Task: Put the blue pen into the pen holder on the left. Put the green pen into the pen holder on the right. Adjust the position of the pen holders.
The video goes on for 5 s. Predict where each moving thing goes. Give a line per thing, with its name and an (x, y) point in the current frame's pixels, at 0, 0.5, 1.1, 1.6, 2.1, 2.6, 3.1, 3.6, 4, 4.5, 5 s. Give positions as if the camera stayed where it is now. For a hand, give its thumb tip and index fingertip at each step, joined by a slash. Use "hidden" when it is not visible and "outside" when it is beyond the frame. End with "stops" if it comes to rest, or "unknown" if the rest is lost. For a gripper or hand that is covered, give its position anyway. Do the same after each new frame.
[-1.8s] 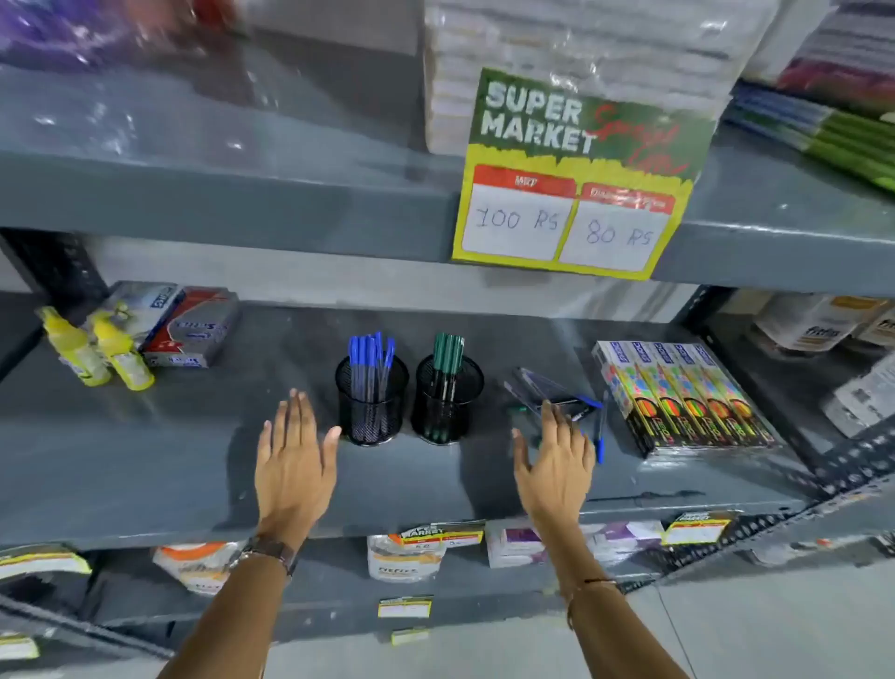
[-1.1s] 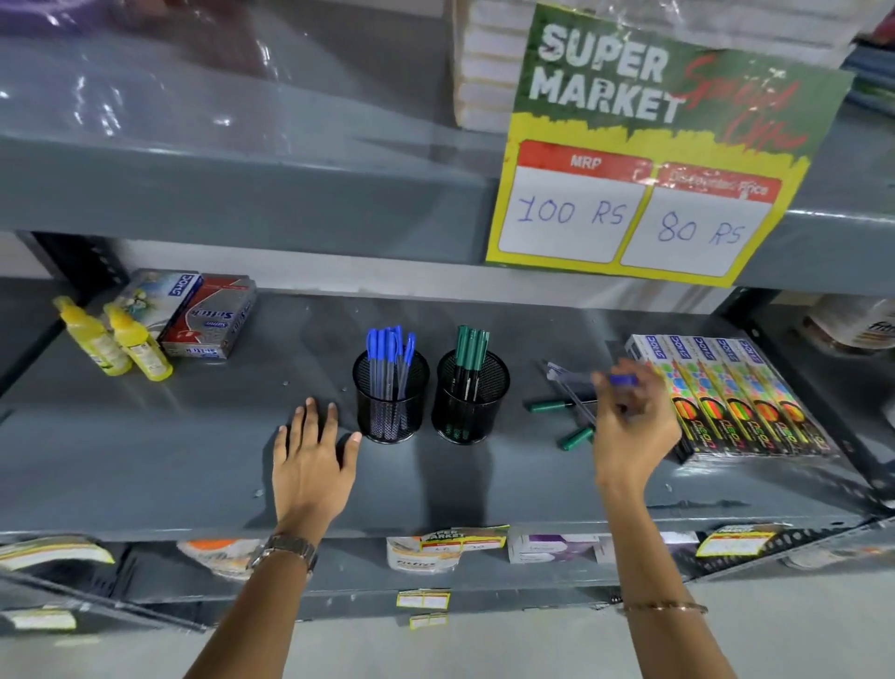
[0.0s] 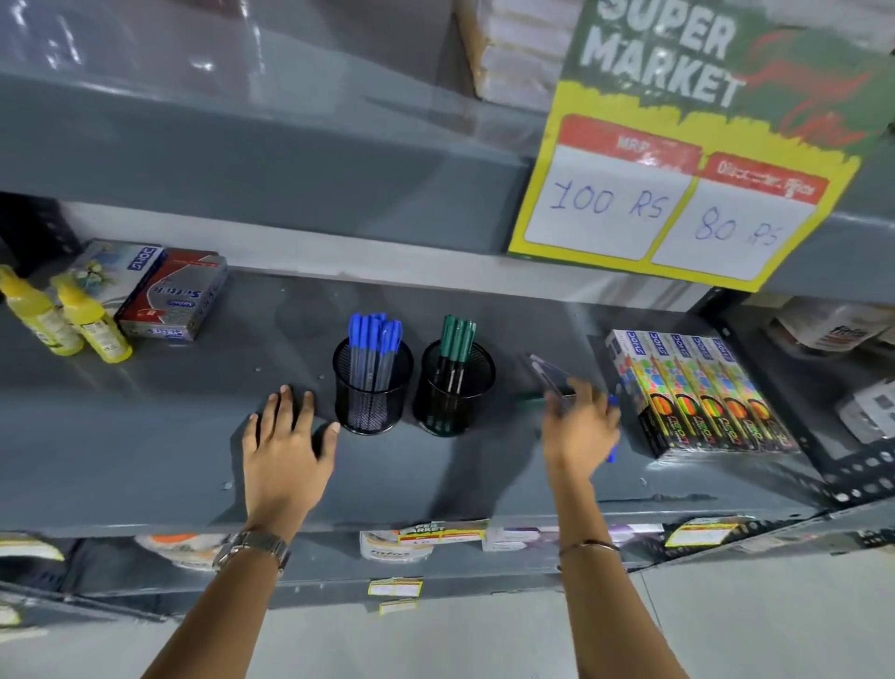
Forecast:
blue pen: (558, 393) (571, 386) (384, 354) hidden hidden hidden hidden hidden hidden hidden hidden
blue pen: (568, 378) (568, 378) (568, 378) (568, 378) (569, 375) (587, 328) (373, 361) hidden hidden hidden hidden
blue pen: (614, 445) (614, 445) (614, 445) (614, 445) (614, 445) (614, 445) (614, 445) (614, 445) (617, 433) (620, 421) (617, 362)
right hand: (555, 395)/(572, 386) (583, 393)/(583, 384) (389, 321)/(410, 310) (459, 329)/(479, 313) (591, 398)/(594, 390) (614, 309)/(633, 311) (369, 311)/(390, 308) (373, 343)/(387, 318) (594, 410)/(620, 412) (608, 449)/(621, 446) (651, 340)/(662, 345)

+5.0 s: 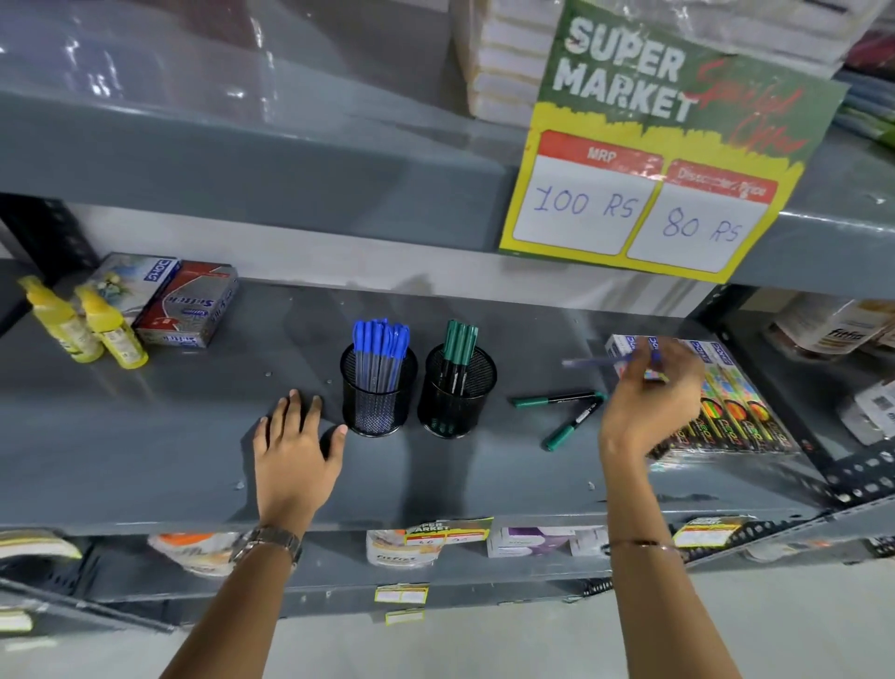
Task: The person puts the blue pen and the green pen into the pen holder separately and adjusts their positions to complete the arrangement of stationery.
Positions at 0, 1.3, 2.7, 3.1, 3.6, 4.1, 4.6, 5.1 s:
green pen: (572, 426) (568, 427) (473, 370) (472, 361) hidden hidden hidden hidden
green pen: (557, 399) (557, 399) (557, 399) (557, 399) (548, 393) (498, 322) (475, 363) (475, 362)
right hand: (646, 340)/(657, 345) (542, 430)/(547, 398) (485, 321)/(488, 327) (534, 334)/(533, 316) (532, 395)/(529, 382) (503, 290)/(517, 291) (493, 340)/(489, 325) (512, 413)/(535, 371)

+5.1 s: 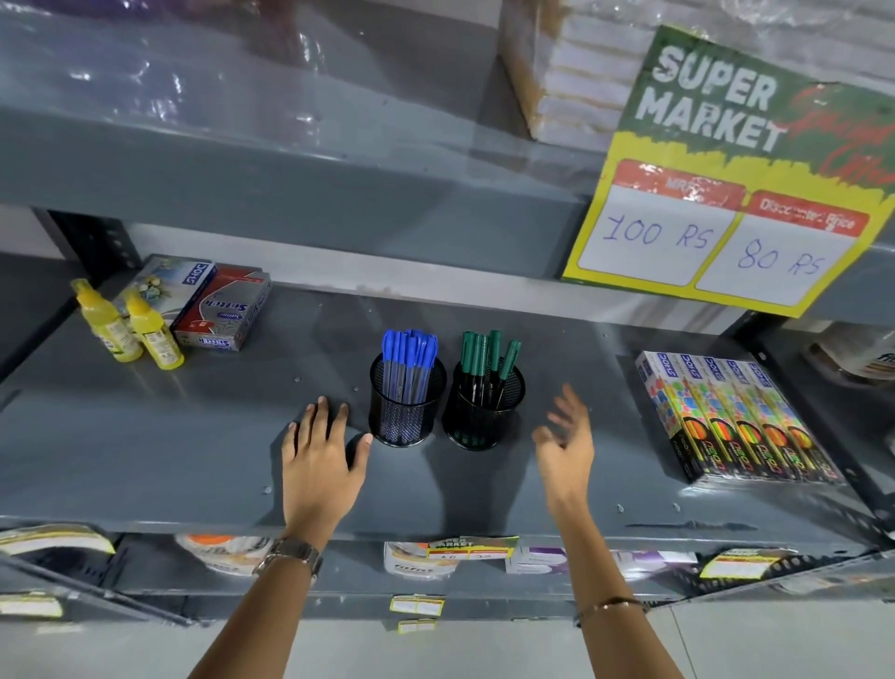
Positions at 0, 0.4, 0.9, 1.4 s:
black mesh holder with blue pens: (407, 402) (406, 400) (407, 427) (403, 452)
black mesh holder with green pens: (482, 405) (484, 404) (488, 430) (496, 463)
left hand: (366, 435)/(340, 412) (430, 422)/(374, 352) (430, 456)/(383, 390) (429, 486)/(375, 412)
right hand: (541, 429)/(566, 388) (460, 419)/(508, 373) (466, 443)/(516, 403) (473, 484)/(523, 437)

